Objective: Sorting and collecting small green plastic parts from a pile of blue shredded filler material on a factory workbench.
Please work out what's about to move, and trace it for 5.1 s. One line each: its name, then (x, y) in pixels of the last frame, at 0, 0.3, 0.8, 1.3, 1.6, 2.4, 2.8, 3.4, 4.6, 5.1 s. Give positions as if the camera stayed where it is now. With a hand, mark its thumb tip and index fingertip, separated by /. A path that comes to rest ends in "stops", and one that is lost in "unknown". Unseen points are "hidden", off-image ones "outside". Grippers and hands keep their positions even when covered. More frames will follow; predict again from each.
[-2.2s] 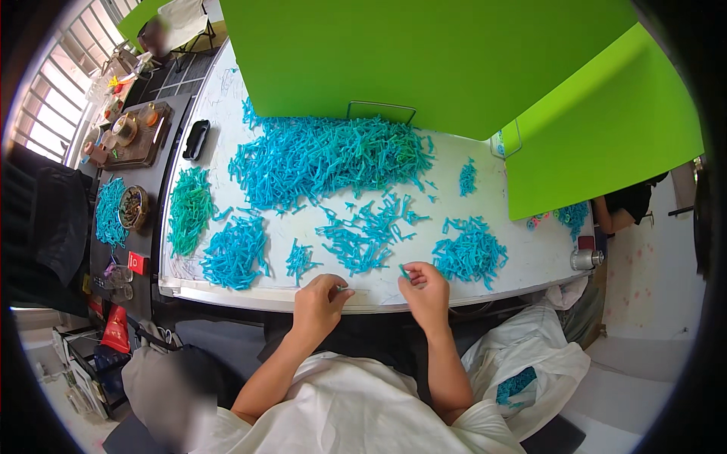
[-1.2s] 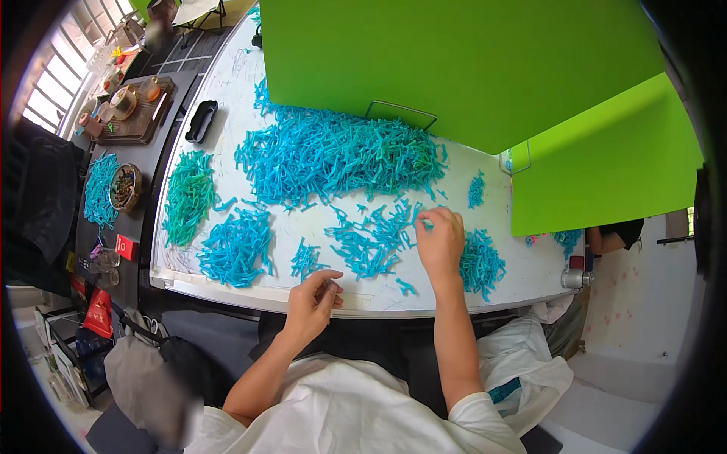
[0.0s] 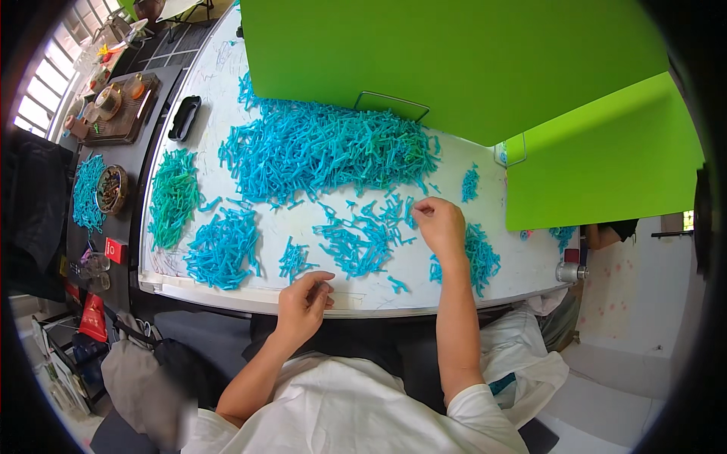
small blue plastic part: (398, 284) (398, 284) (398, 284) (398, 284) (398, 284) (398, 284) (388, 282) (376, 285) (375, 291) (397, 279)
small teal plastic part: hidden hidden (327, 285) hidden hidden hidden (327, 291) (336, 287) (346, 292) (337, 276)
left hand: (324, 288)/(331, 279) (324, 287)/(331, 279) (328, 289)/(325, 279) (337, 283)/(337, 278) (336, 282)/(335, 278) (327, 281)/(332, 269) (327, 291)/(336, 280) (333, 289)/(340, 277) (347, 295)/(349, 286) (337, 283)/(338, 271)
right hand: (418, 214)/(419, 208) (403, 221)/(406, 216) (408, 240)/(410, 234) (395, 263)/(397, 259) (405, 264)/(406, 257) (402, 263)/(404, 256) (395, 272)/(394, 264) (380, 279)/(380, 272) (382, 285)/(377, 278) (405, 273)/(397, 264)

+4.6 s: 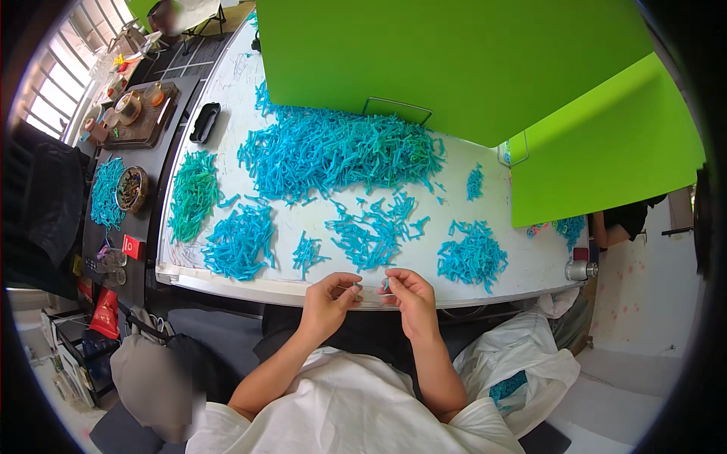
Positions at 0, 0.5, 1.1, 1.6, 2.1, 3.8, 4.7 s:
small blue plastic part: (385, 284) (406, 272) hidden hidden hidden hidden hidden
small teal plastic part: (357, 286) (348, 270) hidden hidden hidden hidden hidden
left hand: (358, 288)/(360, 280) (349, 277)/(349, 265) (349, 277)/(348, 269) (351, 277)/(348, 271) (344, 279)/(345, 272) (337, 279)/(342, 273) (337, 277)/(342, 272)
right hand: (392, 279)/(387, 273) (414, 267)/(406, 260) (394, 267)/(389, 263) (389, 275)/(388, 268) (418, 257)/(395, 252) (384, 250)/(387, 240) (406, 229)/(412, 221)

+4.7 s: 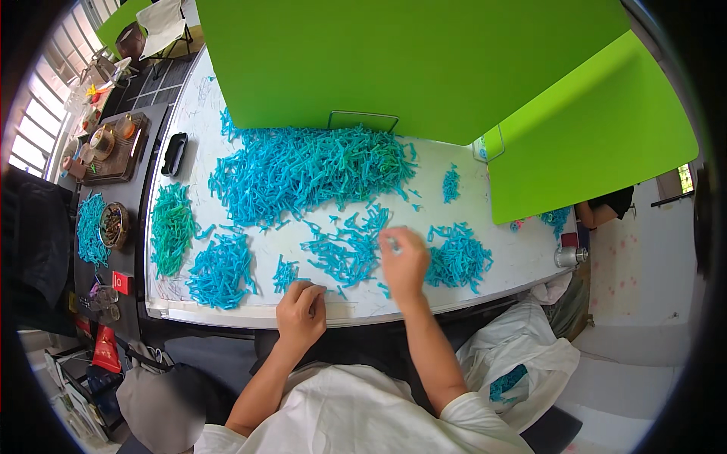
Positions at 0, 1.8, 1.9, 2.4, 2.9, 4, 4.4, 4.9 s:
right hand: (382, 240)/(387, 233) (373, 206)/(376, 205) (370, 214)/(373, 212) (337, 209)/(340, 206) (342, 214)/(340, 209) (376, 192)/(379, 176) (393, 184)/(391, 178) (376, 211)/(378, 202)

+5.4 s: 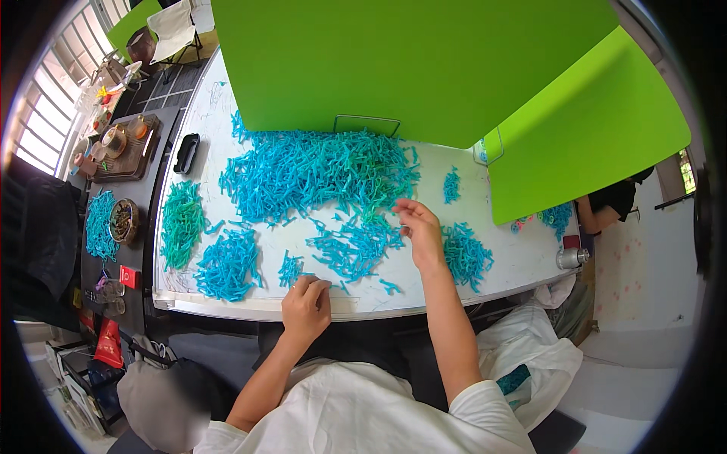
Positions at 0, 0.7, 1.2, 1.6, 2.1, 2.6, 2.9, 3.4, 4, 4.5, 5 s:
bunch of green plastic parts: hidden (406, 226) (403, 221) (400, 218) (371, 214) (380, 212) (385, 211) (393, 209) (403, 220) hidden hidden
right hand: (398, 212)/(397, 203) (399, 210)/(396, 206) (384, 212)/(387, 216) (393, 198)/(388, 201) (363, 216)/(366, 211) (393, 198)/(387, 198) (370, 209)/(387, 205) (372, 212)/(384, 211) (416, 197)/(404, 202) (412, 195)/(415, 199) (397, 210)/(401, 211)

